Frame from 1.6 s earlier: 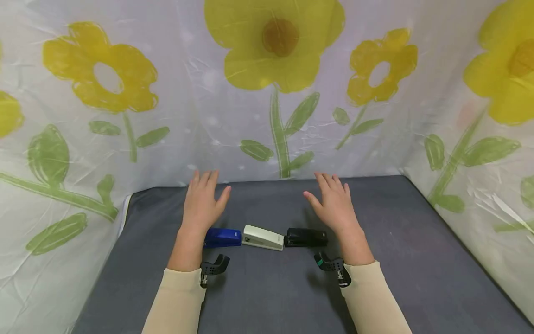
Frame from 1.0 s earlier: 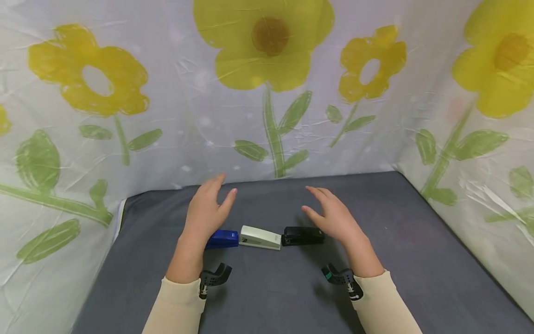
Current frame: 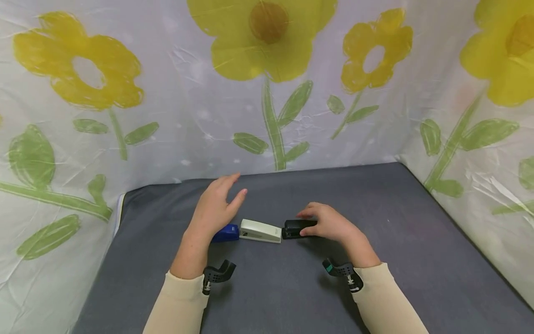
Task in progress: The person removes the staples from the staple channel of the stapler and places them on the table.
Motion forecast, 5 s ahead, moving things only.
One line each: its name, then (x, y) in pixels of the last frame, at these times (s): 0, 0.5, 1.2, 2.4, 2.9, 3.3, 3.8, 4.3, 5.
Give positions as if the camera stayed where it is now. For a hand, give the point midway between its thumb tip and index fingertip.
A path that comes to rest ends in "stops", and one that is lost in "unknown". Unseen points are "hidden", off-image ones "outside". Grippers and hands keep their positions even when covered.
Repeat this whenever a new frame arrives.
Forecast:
black stapler: (299, 229) (300, 229) (324, 234) (323, 238) (325, 236) (337, 240) (344, 240) (348, 238) (349, 237)
left hand: (239, 183) (250, 191) (299, 227) (313, 243) stops
right hand: (294, 224) (294, 228) (317, 233) (315, 240) (317, 235) (336, 225) (353, 222) (365, 222) (375, 227)

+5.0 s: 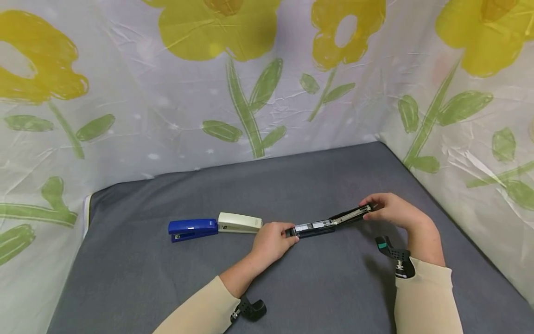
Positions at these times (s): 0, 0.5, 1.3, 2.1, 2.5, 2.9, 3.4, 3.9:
black stapler: (329, 224) (328, 223) (321, 228) (316, 230) (315, 231) (318, 230) (322, 227) (324, 225)
silver staple strip: (318, 225) (318, 225) (318, 225) (314, 224) (311, 225) (310, 224) (320, 220) (321, 242)
right hand: (354, 212) (354, 213) (320, 218) (316, 226) (312, 225) (312, 223) (323, 220) (324, 240)

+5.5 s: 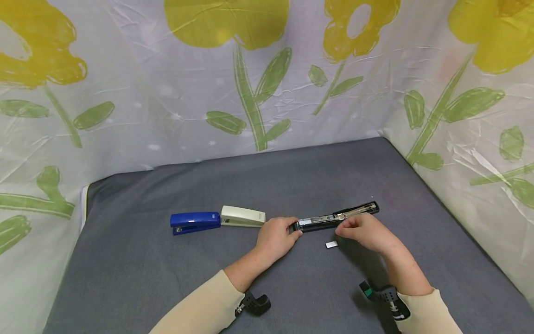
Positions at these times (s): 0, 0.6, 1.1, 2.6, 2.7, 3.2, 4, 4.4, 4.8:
black stapler: (329, 221) (314, 227) (312, 228) (313, 228) (313, 228) (328, 220) stops
silver staple strip: (305, 222) (305, 222) (305, 222) (306, 220) (308, 220) (315, 235) (314, 252) stops
right hand: (331, 233) (313, 223) (310, 224) (310, 221) (311, 221) (320, 236) (316, 250) (315, 252) (313, 246)

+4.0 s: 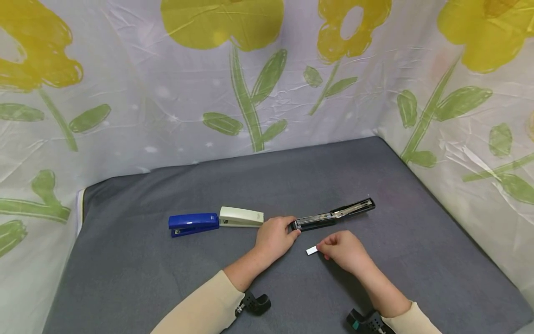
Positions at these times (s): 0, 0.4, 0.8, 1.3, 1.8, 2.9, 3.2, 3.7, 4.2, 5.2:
cream stapler: (241, 217) (241, 217) (241, 217) (241, 217) (241, 217) (248, 231) (249, 237) (243, 237) (240, 237) (247, 233)
left hand: (294, 225) (294, 225) (292, 225) (282, 240) (246, 236) (214, 231) (229, 242) (229, 250) (227, 249) (233, 244)
right hand: (315, 249) (314, 250) (311, 244) (287, 228) (253, 223) (238, 230) (241, 237) (233, 238) (228, 238) (234, 227)

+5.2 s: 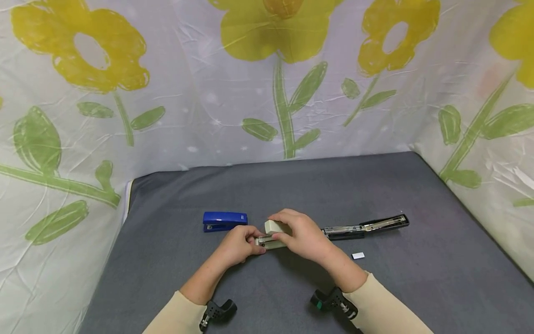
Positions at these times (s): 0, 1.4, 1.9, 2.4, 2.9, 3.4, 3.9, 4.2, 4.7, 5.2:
cream stapler: (275, 236) (297, 238) (297, 237) (296, 236) (289, 240) (284, 241) stops
right hand: (265, 227) (322, 221) (330, 225) (313, 217) (284, 229) (281, 239) (279, 237) (279, 234) stops

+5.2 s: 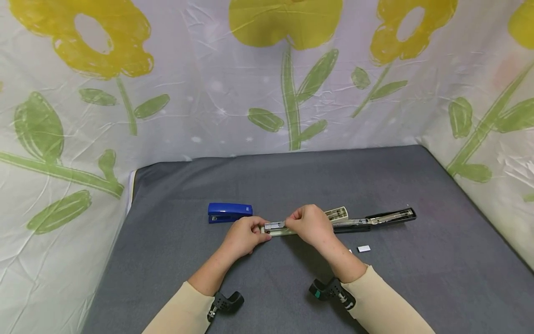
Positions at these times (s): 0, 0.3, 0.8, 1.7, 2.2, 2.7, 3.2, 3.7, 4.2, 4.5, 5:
cream stapler: (289, 231) (291, 231) (297, 228) (301, 224) (301, 225) (301, 224) (301, 225) (292, 227) (324, 217) stops
silver staple strip: (279, 225) (282, 224) (288, 219) (297, 249) stops
right hand: (284, 226) (286, 223) (290, 217) (300, 250) (298, 251) (300, 253) (301, 236) (289, 221) (274, 219) (275, 224) (274, 227)

